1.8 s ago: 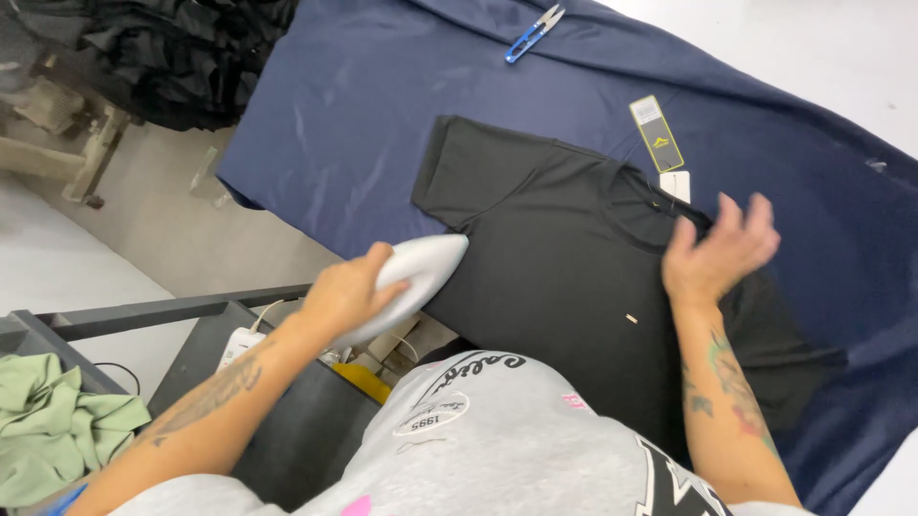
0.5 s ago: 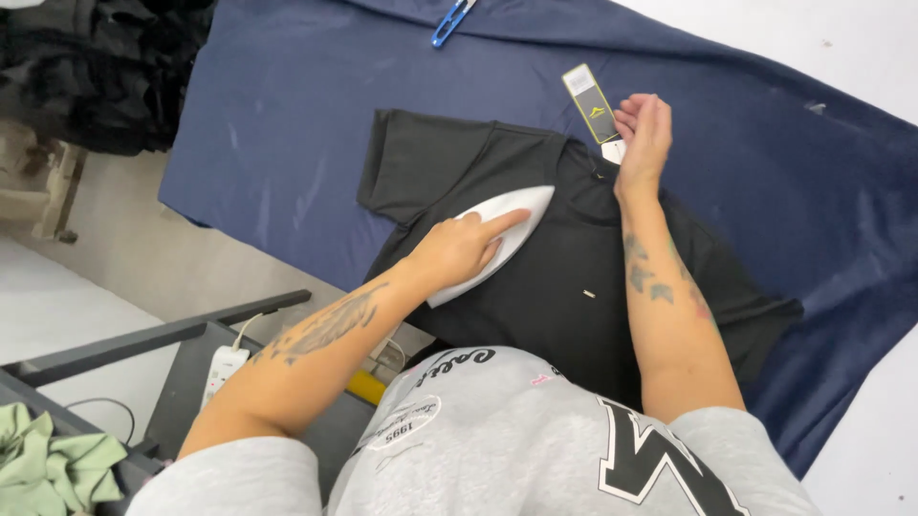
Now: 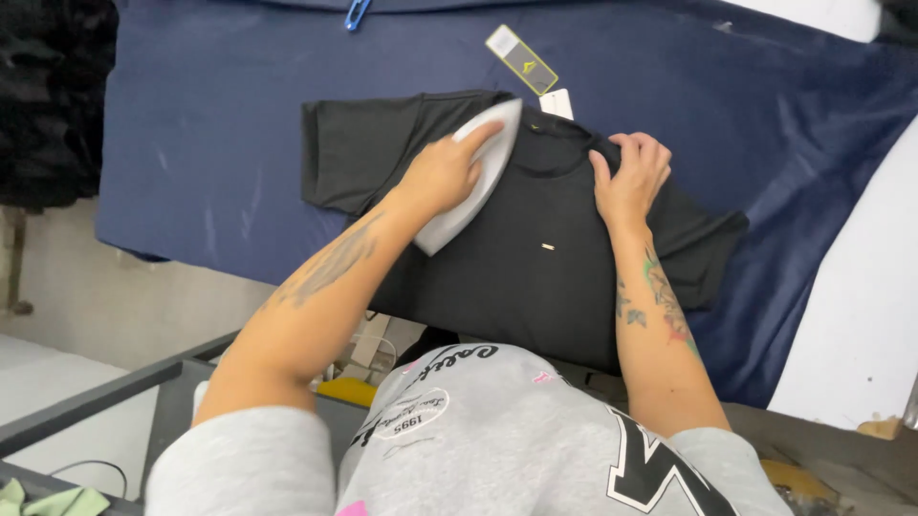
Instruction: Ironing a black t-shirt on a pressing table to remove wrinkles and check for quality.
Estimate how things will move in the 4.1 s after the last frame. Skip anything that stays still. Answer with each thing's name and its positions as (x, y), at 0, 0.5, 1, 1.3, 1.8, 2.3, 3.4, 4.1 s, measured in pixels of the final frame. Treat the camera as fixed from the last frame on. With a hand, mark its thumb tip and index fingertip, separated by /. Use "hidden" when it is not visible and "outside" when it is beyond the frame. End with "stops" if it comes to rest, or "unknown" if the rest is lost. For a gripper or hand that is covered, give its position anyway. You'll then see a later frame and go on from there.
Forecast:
white clothes iron: (470, 175) (559, 166) (491, 216) (398, 275) (240, 174) (231, 156) (231, 156) (237, 150)
black t-shirt with hang tags: (516, 265) (499, 263) (499, 263) (499, 263) (499, 263) (506, 258) (554, 136) (551, 136)
left hand: (475, 161)/(499, 124) (586, 156)/(628, 142) (501, 207)/(528, 169) (396, 277)/(425, 241) (233, 156)/(211, 118) (373, 238)/(362, 243) (370, 190)/(357, 184) (228, 162)/(198, 142)
right hand: (593, 153)/(613, 142) (697, 134)/(693, 133) (579, 189)/(597, 163) (521, 201)/(549, 161) (558, 215)/(580, 181) (622, 310)/(620, 310) (638, 303)/(650, 307) (549, 190)/(556, 190)

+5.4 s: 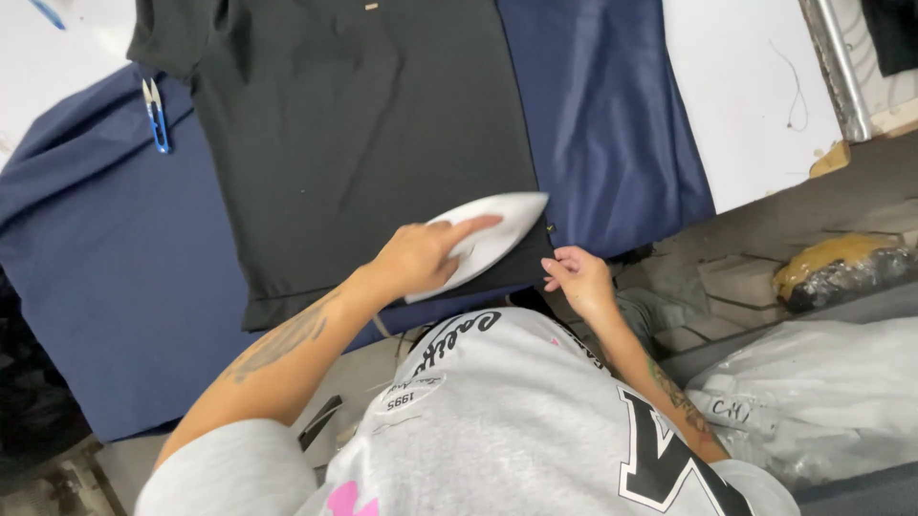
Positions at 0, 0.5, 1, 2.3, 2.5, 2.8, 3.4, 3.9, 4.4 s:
white clothes iron: (470, 245) (464, 273) (367, 163) (195, 205) (207, 170) (267, 283) (337, 302) (466, 259) (242, 296)
black t-shirt with hang tags: (366, 122) (371, 119) (371, 119) (371, 119) (371, 119) (371, 119) (401, 127) (367, 132) (367, 132)
left hand: (454, 260)/(493, 217) (452, 287)/(505, 277) (363, 164)/(365, 115) (183, 206)/(149, 166) (186, 158)/(148, 124) (258, 296)/(246, 244) (331, 324)/(342, 291) (454, 269)/(475, 255) (235, 315)/(212, 308)
right hand: (546, 264)/(552, 256) (636, 229)/(639, 227) (448, 201)/(467, 151) (383, 236)/(375, 185) (384, 239)/(375, 190) (418, 239)/(408, 196) (555, 240)/(581, 235) (565, 194)/(566, 181) (386, 301)/(367, 261)

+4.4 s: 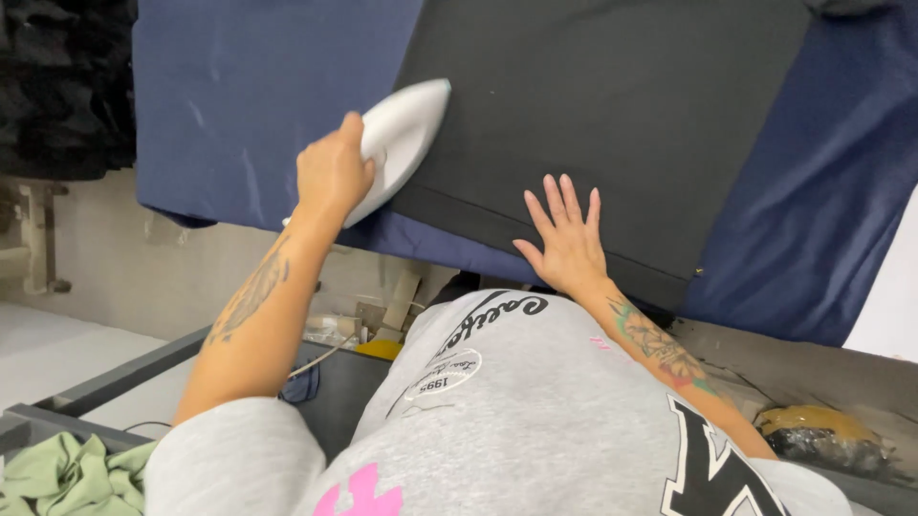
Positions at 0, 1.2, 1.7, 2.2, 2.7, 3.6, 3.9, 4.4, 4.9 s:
white clothes iron: (387, 149) (656, 275) (671, 149) (741, 71) (479, 74) outside (242, 54) (246, 105) (248, 101)
black t-shirt with hang tags: (595, 93) (595, 93) (595, 93) (595, 93) (595, 93) (595, 93) (595, 93) (595, 93) (596, 71)
left hand: (368, 163)/(355, 143) (633, 273)/(665, 273) (632, 138)/(659, 119) (728, 50)/(736, 21) (439, 69)/(436, 48) (258, 31)/(235, 27) (268, 98)/(251, 104) (289, 149)/(244, 150) (403, 145)/(400, 130)
right hand: (515, 240)/(526, 193) (743, 334)/(767, 318) (663, 260)/(705, 236) (658, 260)/(700, 236) (628, 199)/(677, 161) (685, 255)/(740, 244) (686, 270)/(710, 270) (568, 28)/(572, 5) outside

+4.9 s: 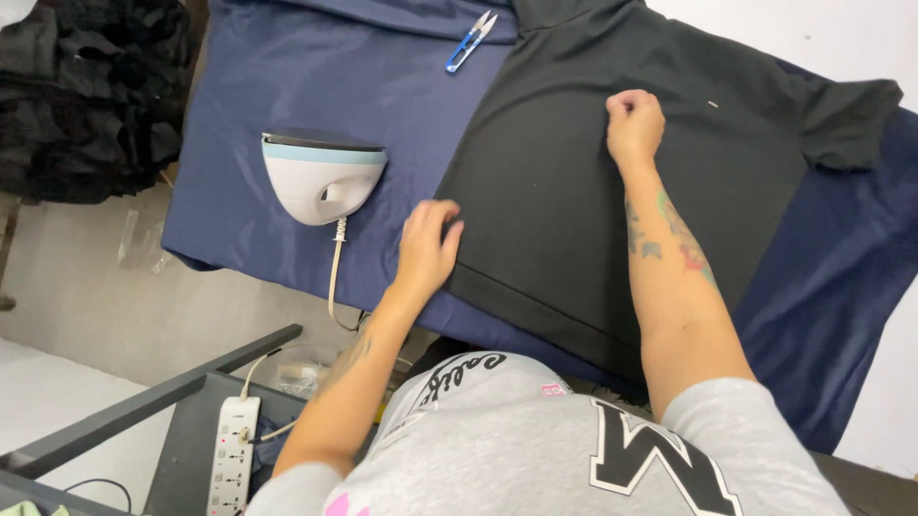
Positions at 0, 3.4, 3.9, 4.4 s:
left hand: (454, 226)/(454, 213) (441, 238)/(455, 227) (431, 251)/(435, 229) (398, 244)/(382, 237)

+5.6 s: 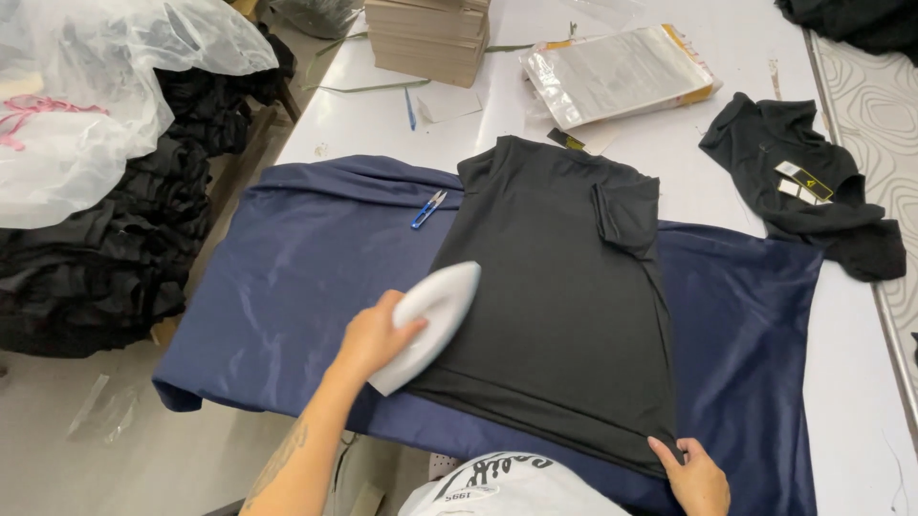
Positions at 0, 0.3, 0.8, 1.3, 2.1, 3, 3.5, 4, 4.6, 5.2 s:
white clothes iron: (423, 327) (475, 338) (459, 275) (469, 231) (457, 227) (453, 233) (461, 273) (616, 308) (653, 338) (666, 394)
black t-shirt with hang tags: (552, 294) (561, 273) stops
left hand: (420, 322)/(402, 306) (478, 339)/(466, 317) (457, 284)/(447, 270) (463, 245)/(465, 238) (450, 241)/(456, 240) (450, 245)/(456, 244) (474, 296)/(471, 280) (643, 301)/(654, 275) (665, 327)/(677, 299) (681, 397)/(716, 376)
right hand: (651, 437)/(675, 446) (660, 388)/(679, 371) unknown

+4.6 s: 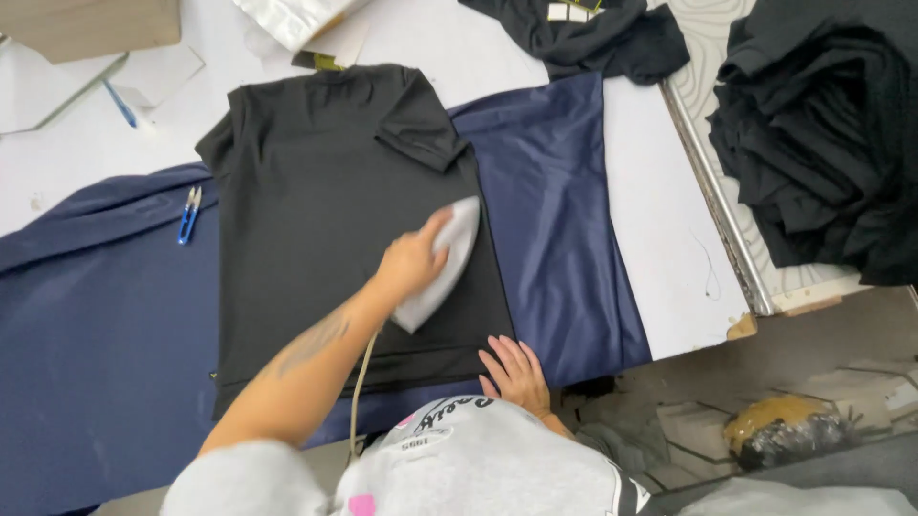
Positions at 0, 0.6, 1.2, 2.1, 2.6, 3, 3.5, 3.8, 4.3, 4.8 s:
white clothes iron: (436, 265) (454, 320) (292, 208) (245, 335) (311, 376) (464, 362) (278, 370) (240, 358) (398, 197) (335, 240)
black t-shirt with hang tags: (351, 236) (351, 236) (351, 236) (351, 236) (372, 248) (367, 237) stops
left hand: (444, 250)/(447, 215) (468, 317)/(493, 281) (281, 197)/(275, 178) (230, 340)/(228, 317) (291, 393)/(314, 360) (466, 372)/(487, 349) (251, 386)/(255, 356) (219, 366)/(211, 348) (387, 182)/(400, 172) (324, 226)/(329, 211)
right hand: (479, 374)/(479, 350) (566, 304)/(565, 282) (419, 275)/(435, 238) (443, 293)/(454, 255) (516, 343)/(536, 340) (595, 331)/(590, 328) (444, 330)/(455, 300) (436, 350)/(441, 312) (437, 366)/(443, 323) (437, 366)/(442, 325)

